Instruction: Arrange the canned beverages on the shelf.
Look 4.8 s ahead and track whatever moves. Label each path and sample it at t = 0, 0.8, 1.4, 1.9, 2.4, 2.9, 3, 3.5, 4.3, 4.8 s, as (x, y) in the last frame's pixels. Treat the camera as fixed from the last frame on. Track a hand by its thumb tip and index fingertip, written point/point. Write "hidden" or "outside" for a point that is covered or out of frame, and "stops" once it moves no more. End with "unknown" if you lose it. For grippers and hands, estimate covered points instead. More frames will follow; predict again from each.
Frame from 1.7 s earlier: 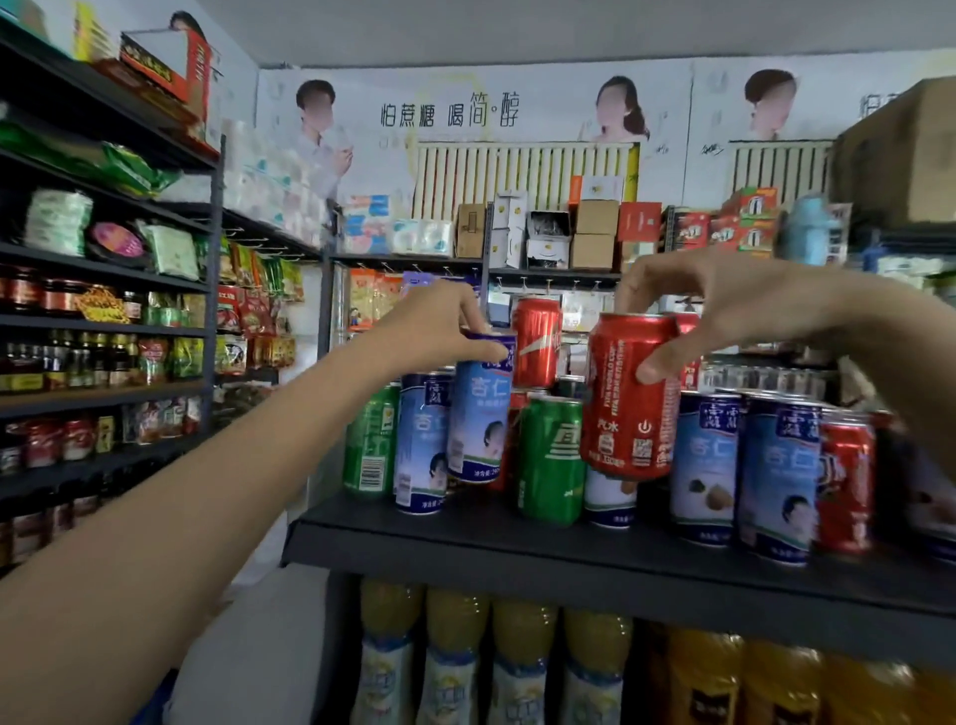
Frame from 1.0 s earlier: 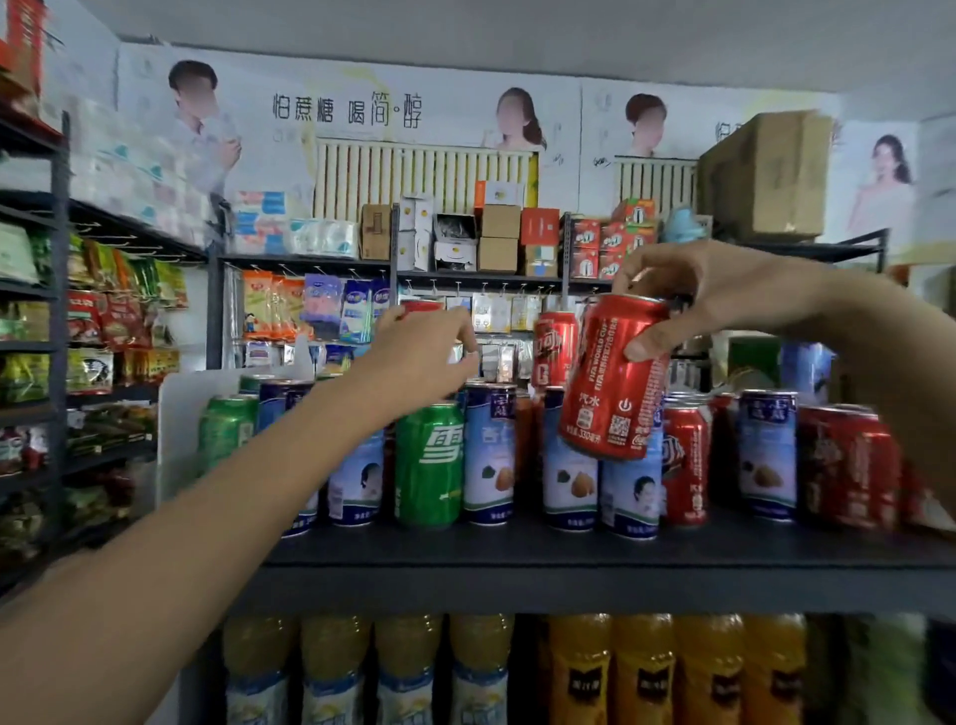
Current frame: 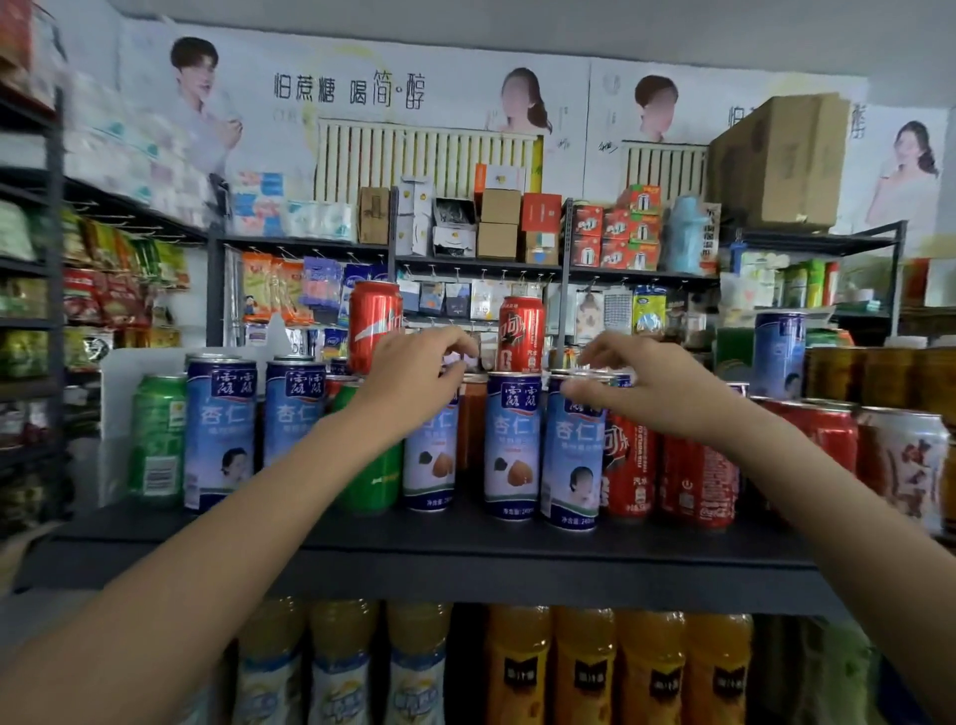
blue almond drink can: (220, 433) (220, 433) (166, 436) (131, 446) (114, 439) (137, 444) (146, 443) (170, 454) hidden hidden
blue almond drink can: (574, 451) (456, 368) (283, 429) (285, 445) (278, 444) (278, 444) (278, 444) (278, 444) hidden hidden
gold Red Bull can: hidden hidden (203, 439) (203, 439) (235, 445) (253, 395) (250, 344) (398, 272) outside outside
left hand: (468, 358)/(481, 349) (254, 339)/(257, 332) (175, 361)/(143, 356) (157, 367)/(124, 361) (144, 360)/(111, 354) (183, 367)/(150, 359) (192, 369)/(160, 362) (281, 303)/(268, 282) outside/(924, 355) (932, 350)/(940, 349)
right hand: (556, 386)/(571, 360) (415, 321)/(438, 279) (246, 390)/(268, 349) (254, 415)/(287, 367) (231, 421)/(251, 402) (234, 361)/(252, 352) (232, 314)/(256, 305) (394, 217)/(422, 213) outside/(933, 317) outside

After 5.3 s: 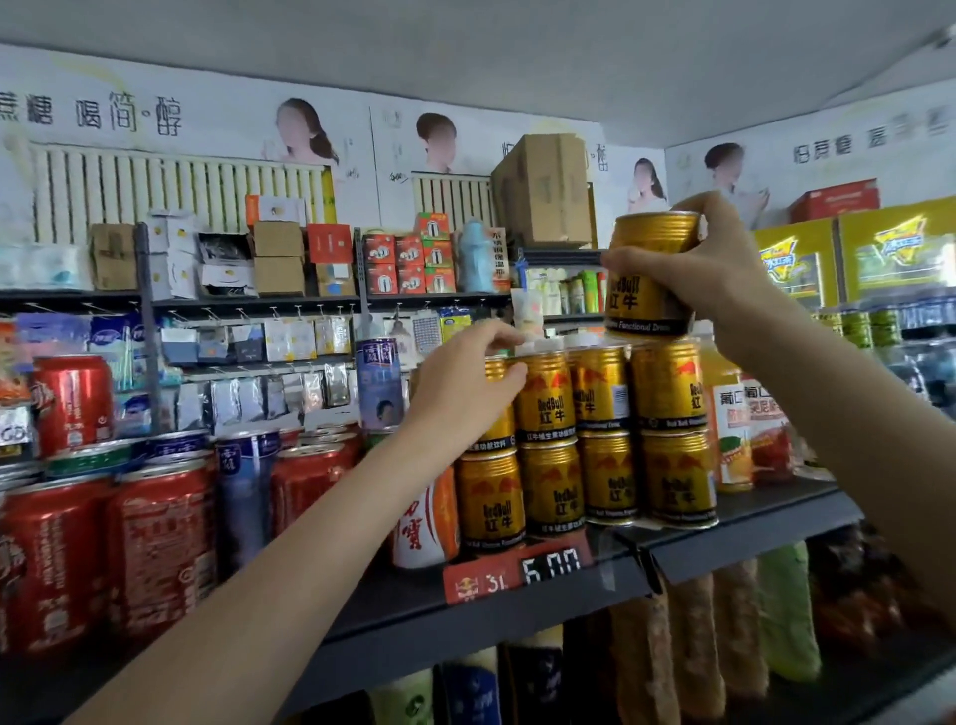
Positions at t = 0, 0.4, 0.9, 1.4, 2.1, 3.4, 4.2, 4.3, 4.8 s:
gold Red Bull can: (651, 274) (783, 302) (793, 335) (752, 311) (759, 376) (591, 454) (370, 549) (365, 546) (365, 534)
gold Red Bull can: (668, 384) (660, 385) (654, 370) (607, 292) (631, 318) (428, 451) (270, 575) (262, 573) (242, 577)
red Coca-Cola can: (309, 490) (309, 490) (309, 490) (309, 490) (309, 490) (309, 490) (309, 490) (309, 490) (295, 509)
left hand: (526, 359)/(530, 332) (687, 356)/(639, 327) (715, 339)/(679, 315) (658, 256)/(615, 243) (692, 282)/(646, 267) (477, 417)/(440, 396) (300, 547)/(259, 517) (291, 547)/(250, 514) (268, 565)/(227, 513)
right hand: (604, 244)/(662, 204) (735, 284)/(758, 250) (756, 325)/(751, 294) (730, 293)/(705, 267) (727, 369)/(722, 343) (544, 447)/(577, 393) (333, 553)/(368, 495) (334, 557)/(368, 500) (229, 487)/(282, 442)

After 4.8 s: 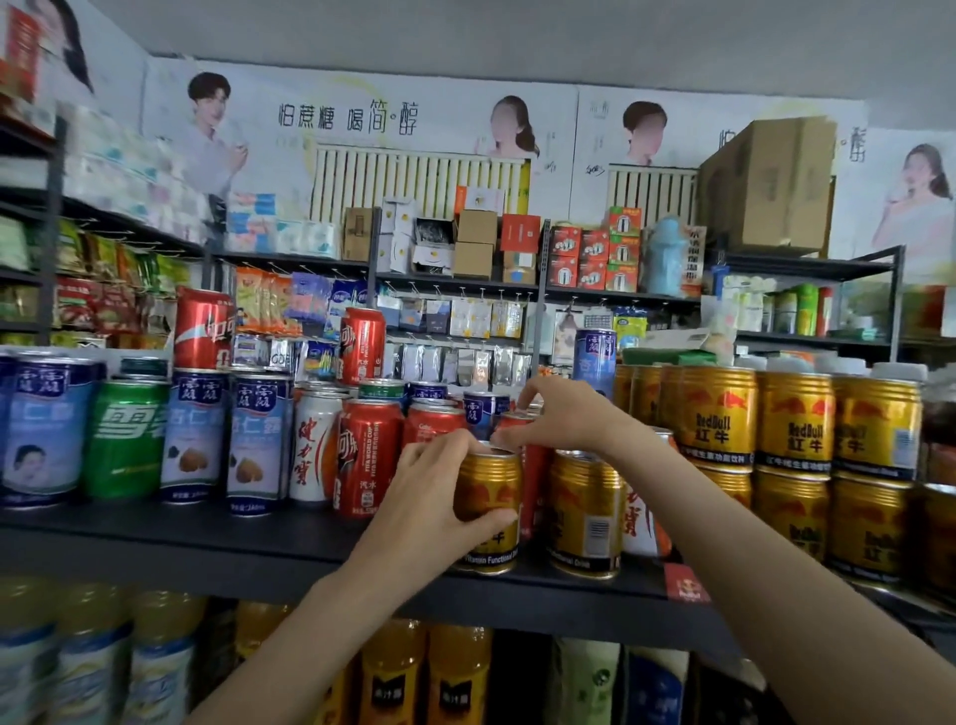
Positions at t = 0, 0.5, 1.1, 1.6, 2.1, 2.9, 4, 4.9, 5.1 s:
red Coca-Cola can: (432, 431) (432, 431) (449, 466) (409, 483) (409, 483) hidden hidden hidden hidden
blue almond drink can: (48, 431) (48, 431) (48, 431) (48, 431) (48, 431) (48, 431) (48, 431) outside outside
blue almond drink can: (196, 437) (196, 437) (196, 437) (196, 437) (196, 437) (196, 437) (232, 307) (128, 431) (132, 434)
green Sprite can: (127, 438) (127, 438) (127, 438) (127, 438) (127, 438) (127, 438) (189, 457) stops
gold Red Bull can: (487, 508) (481, 507) (514, 493) stops
red Coca-Cola can: (521, 466) (534, 412) (468, 345) (347, 476) (365, 472) (359, 464) stops
left hand: (521, 505)/(493, 454) (506, 510)/(495, 444) (475, 459)/(473, 427) (377, 489)/(350, 397) (362, 476)/(350, 386) (117, 376)/(127, 362) (203, 398)/(216, 365) (56, 377)/(58, 370) (56, 376)/(60, 368)
right hand: (484, 434)/(516, 407) (500, 362)/(533, 336) (449, 282)/(490, 252) (327, 433)/(351, 402) (357, 465)/(378, 410) (156, 387)/(190, 359) (211, 246)/(247, 233) (113, 373)/(122, 358) (107, 373)/(129, 369)

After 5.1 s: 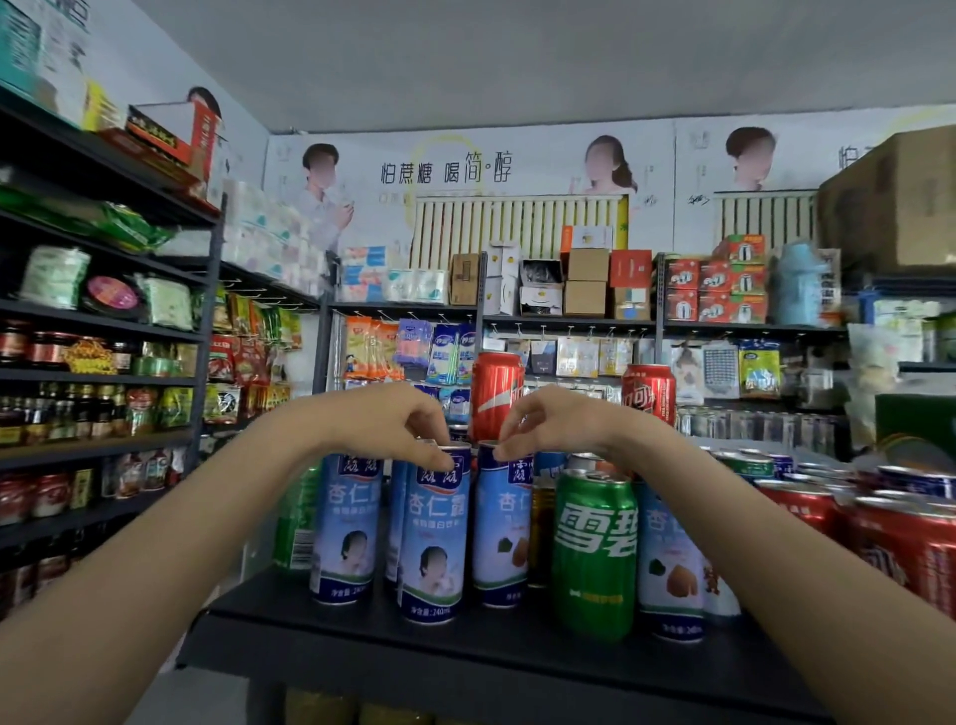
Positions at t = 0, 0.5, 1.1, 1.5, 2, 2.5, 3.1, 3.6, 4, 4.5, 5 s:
blue almond drink can: (433, 534) (437, 519) (437, 519) (437, 519) (437, 519) (439, 534) (408, 523) (409, 516) (446, 502) stops
blue almond drink can: (502, 525) (502, 520) (502, 520) (502, 520) (502, 520) (502, 520) (502, 520) (502, 520) (502, 520) (502, 520) (460, 526)
red Coca-Cola can with white swoosh: (496, 396) (495, 398) (695, 352) (790, 590) (795, 587) (744, 599) stops
red classic Coca-Cola can: hidden hidden hidden hidden hidden hidden (464, 501) (471, 401) (512, 367) (543, 337) (561, 389)
left hand: (461, 464)/(452, 453) (460, 427)/(454, 437) (577, 400)/(575, 402) (713, 519)/(699, 461) (703, 516)/(699, 430) (464, 487)/(464, 444) (434, 481)/(435, 454) (425, 475)/(437, 447) (447, 464)/(461, 432) (469, 421)/(478, 383) (502, 477)/(480, 432)
right hand: (491, 456)/(504, 450) (467, 378)/(494, 349) (662, 307)/(677, 263) (771, 554)/(757, 486) (741, 542)/(741, 479) (459, 429)/(447, 407) (446, 472)/(427, 449) (461, 376)/(456, 352) (503, 336)/(502, 309) (525, 286)/(524, 278) (539, 341)/(543, 331)

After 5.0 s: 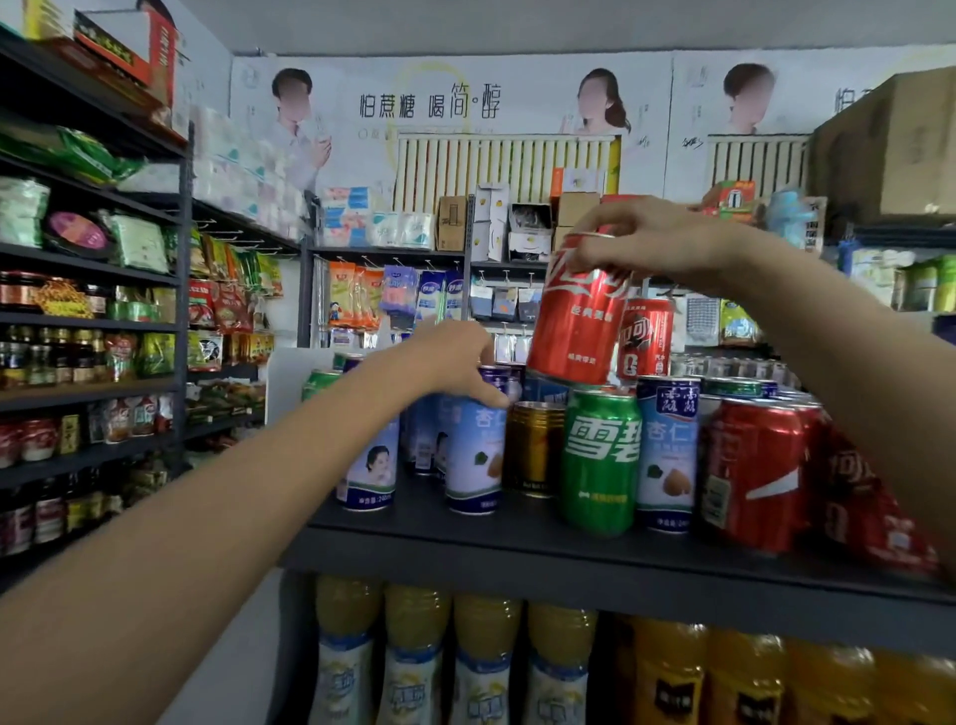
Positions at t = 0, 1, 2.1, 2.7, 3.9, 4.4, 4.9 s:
blue almond drink can: (475, 444) (423, 446) stops
blue almond drink can: (666, 453) (666, 453) (666, 453) (666, 453) (549, 259) (481, 347) hidden
red classic Coca-Cola can: (578, 311) (525, 451) stops
left hand: (516, 397)/(492, 359) (466, 359)/(469, 354) (453, 345)/(458, 351) (464, 361)/(479, 352) (471, 355)/(466, 358) (454, 352)/(432, 368) (460, 342)/(450, 358)
right hand: (560, 261)/(561, 254) (500, 364)/(500, 356) (524, 378)/(515, 383) (530, 378)/(520, 381) (533, 203)/(562, 191) (463, 318)/(482, 310) (506, 355)/(496, 355)

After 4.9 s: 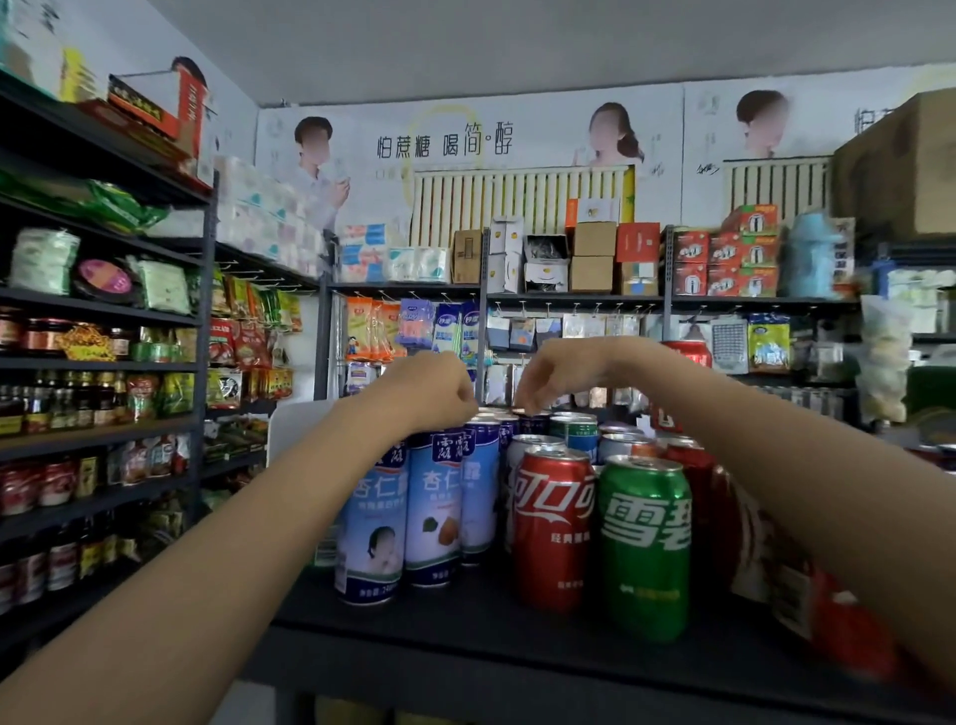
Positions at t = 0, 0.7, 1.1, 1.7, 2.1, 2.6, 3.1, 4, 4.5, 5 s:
green Sprite can: (645, 547) (645, 547) (645, 547) (626, 550) (628, 552) (716, 551) stops
red Coca-Cola can with white swoosh: (829, 610) (829, 610) (829, 610) (829, 610) (829, 610) (829, 610) (829, 610) (888, 586) (911, 593) (911, 593)
red classic Coca-Cola can: (554, 526) (554, 526) (556, 534) (544, 538) (542, 533) (541, 531) (526, 528) (523, 515) stops
white and orange Jianlibao can: (523, 471) (572, 401) (713, 426) (724, 538) (808, 615) (808, 615) hidden hidden hidden hidden
left hand: (476, 400)/(465, 417) (538, 403)/(546, 407) (603, 513)/(600, 446) (643, 508)/(629, 465) (562, 497)/(562, 456) (561, 494)/(563, 457) (536, 501)/(548, 459) (801, 462)/(790, 428) outside/(955, 486) outside/(913, 318)
right hand: (527, 411)/(517, 410) (562, 371)/(570, 342) (669, 382)/(669, 343) (630, 462)/(655, 454) (602, 538)/(599, 472) (679, 517)/(660, 450) (567, 513)/(571, 484) (827, 544)/(841, 450) outside outside

